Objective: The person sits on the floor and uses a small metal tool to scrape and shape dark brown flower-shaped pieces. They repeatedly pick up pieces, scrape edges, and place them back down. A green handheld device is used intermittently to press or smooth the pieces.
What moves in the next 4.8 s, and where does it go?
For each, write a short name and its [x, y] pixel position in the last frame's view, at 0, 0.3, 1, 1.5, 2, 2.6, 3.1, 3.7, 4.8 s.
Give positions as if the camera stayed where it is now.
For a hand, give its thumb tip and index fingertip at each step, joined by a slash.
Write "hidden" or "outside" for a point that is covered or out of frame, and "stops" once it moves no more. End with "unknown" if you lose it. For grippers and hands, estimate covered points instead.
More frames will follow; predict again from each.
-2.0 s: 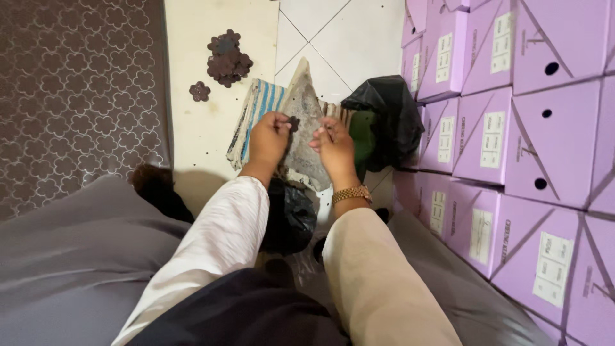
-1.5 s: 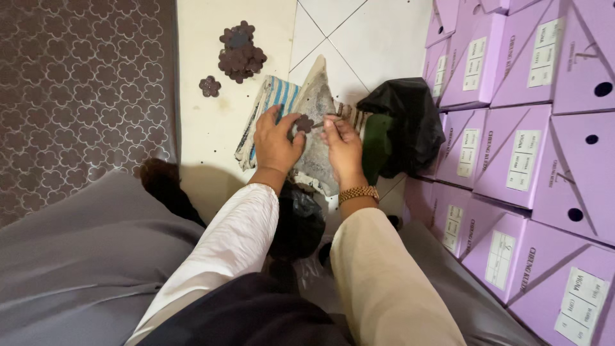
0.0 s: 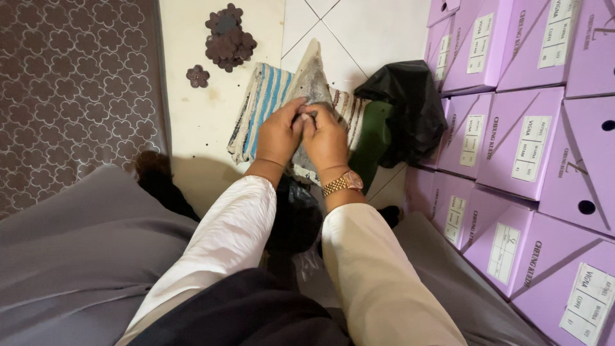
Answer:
green plastic shoe last: [371, 137] [371, 137] [377, 140] [319, 113] [317, 98] [361, 68] [331, 88] [328, 86] [318, 115]
left hand: [303, 118]/[303, 99] [302, 117]/[307, 106] [303, 116]/[306, 110] [300, 114]/[305, 103] [302, 114]/[306, 106] stops
right hand: [306, 116]/[306, 110] [333, 124]/[349, 111] [351, 158]/[387, 159] [300, 155]/[335, 128] [299, 144]/[327, 113] [314, 124]/[368, 99] [307, 133]/[360, 99] [307, 134]/[355, 98] [304, 153]/[344, 121]

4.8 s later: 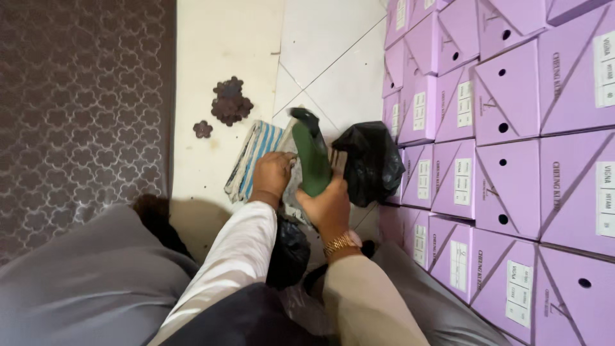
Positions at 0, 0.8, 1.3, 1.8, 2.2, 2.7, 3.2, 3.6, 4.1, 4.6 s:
dark brown flower-shaped piece: hidden hidden hidden [292, 158] [290, 160] [289, 160] [291, 154] [295, 143] stops
green plastic shoe last: [311, 157] [327, 154] [336, 175] [343, 177] stops
left hand: [292, 159]/[295, 156] [291, 161]/[294, 159] [292, 164]/[294, 158] [292, 165]/[296, 159] [284, 166]/[286, 154] [285, 167]/[285, 155] [285, 156]/[284, 153] [290, 144]/[289, 140] [287, 143]/[285, 139] [289, 140]/[289, 137]
right hand: [299, 188]/[329, 162] [310, 188]/[336, 170] [318, 195]/[337, 191] [309, 176]/[320, 160] [302, 164]/[302, 157] [298, 162]/[300, 157] [302, 162]/[304, 156] [303, 160]/[305, 153] [305, 161]/[308, 155] [302, 161]/[302, 162]

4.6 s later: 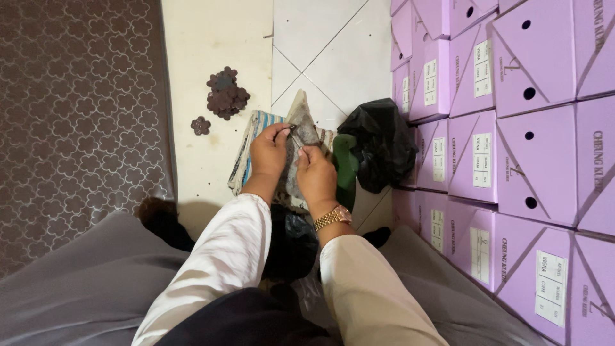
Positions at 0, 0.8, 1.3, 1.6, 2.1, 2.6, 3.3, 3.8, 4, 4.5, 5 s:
dark brown flower-shaped piece: [290, 128] [294, 123] [302, 123] [302, 124] [307, 122] [307, 124] [319, 126] [325, 125] [325, 124] [323, 122] [318, 123]
small metal punch tool: [299, 143] [301, 136] [309, 136] [308, 135] [311, 134] hidden hidden hidden hidden hidden hidden
left hand: [286, 130]/[287, 126] [287, 132]/[287, 126] [296, 132]/[298, 127] [296, 130]/[295, 124] [301, 128]/[296, 118] [302, 116]/[303, 126] [313, 119]/[319, 118] [321, 124]/[320, 124] [319, 126]/[313, 124] [311, 117]/[313, 120] [311, 119]/[312, 129]
right hand: [300, 152]/[301, 152] [304, 146]/[304, 145] [313, 146]/[306, 149] [312, 145]/[303, 149] [315, 143]/[306, 147] [313, 138]/[312, 130] [319, 137]/[326, 134] [318, 136]/[324, 133] [319, 136]/[326, 134] [316, 136]/[322, 128] [314, 138]/[323, 121]

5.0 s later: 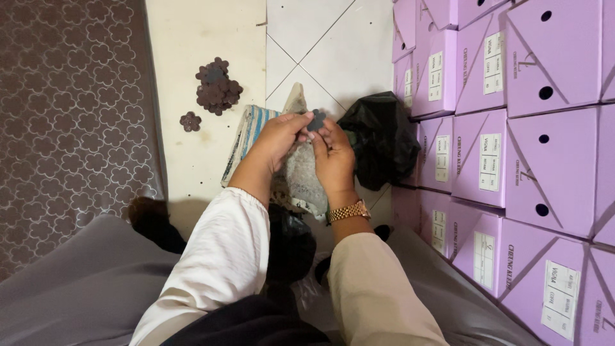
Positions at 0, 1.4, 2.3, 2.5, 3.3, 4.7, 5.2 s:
dark brown flower-shaped piece: [316, 120] [318, 105] stops
left hand: [308, 116]/[310, 127] [317, 102]/[316, 114] [316, 114]/[318, 102] [317, 115]/[318, 104] [323, 117]/[327, 99] [315, 107]/[319, 106] [314, 111]/[321, 107]
right hand: [312, 136]/[321, 118] [329, 113]/[328, 110] [326, 117]/[328, 105] [324, 117]/[328, 109] [327, 117]/[331, 116] [331, 111]/[328, 106] [332, 111]/[331, 109]

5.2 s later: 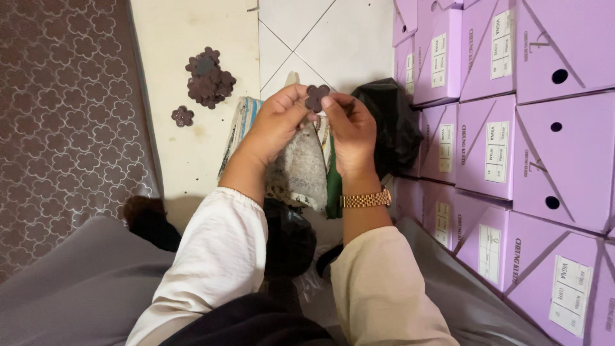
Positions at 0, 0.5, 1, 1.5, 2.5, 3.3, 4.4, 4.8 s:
dark brown flower-shaped piece: [317, 97] [319, 94] [321, 97] [328, 96] [304, 89] [305, 94] [304, 96] [302, 100]
small metal punch tool: hidden hidden hidden hidden [311, 104] [309, 107] [304, 111] [303, 115]
left hand: [309, 102]/[317, 98] [315, 102]/[311, 96] [316, 104]/[315, 98] [315, 100]/[314, 98] [293, 94]/[291, 92] [295, 99]/[292, 97] [299, 103]/[300, 95] [298, 105]/[299, 99]
right hand: [328, 102]/[328, 100] [332, 99]/[330, 96] [325, 110]/[327, 104] [329, 108]/[330, 102] [313, 114]/[314, 105] [311, 116]/[312, 107] [304, 121]/[304, 109] [304, 120]/[297, 118]

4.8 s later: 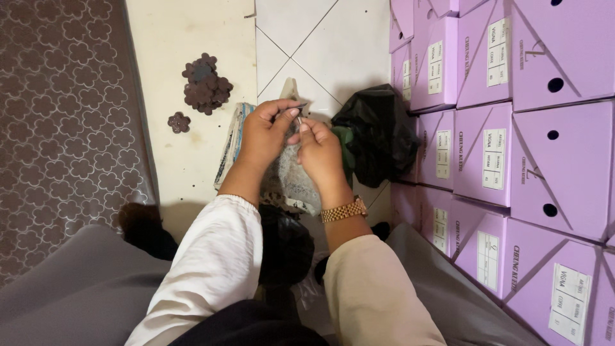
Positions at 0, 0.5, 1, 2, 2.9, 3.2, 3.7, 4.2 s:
dark brown flower-shaped piece: [299, 107] [294, 115] [297, 139] stops
small metal punch tool: [300, 121] [296, 129] [306, 141] [301, 147] stops
green plastic shoe last: [346, 154] [346, 154] [346, 154] [346, 154] [339, 162] [340, 163] [323, 124] [314, 128]
left hand: [295, 112]/[297, 105] [288, 118]/[287, 111] [293, 146]/[292, 137] [296, 148]/[296, 133] [295, 148]/[295, 144] stops
right hand: [302, 127]/[294, 124] [299, 137]/[298, 125] [305, 147]/[306, 141] [296, 148]/[296, 142] [325, 178]/[357, 171] [327, 178]/[353, 173] [310, 162]/[353, 126] [302, 164]/[341, 132]

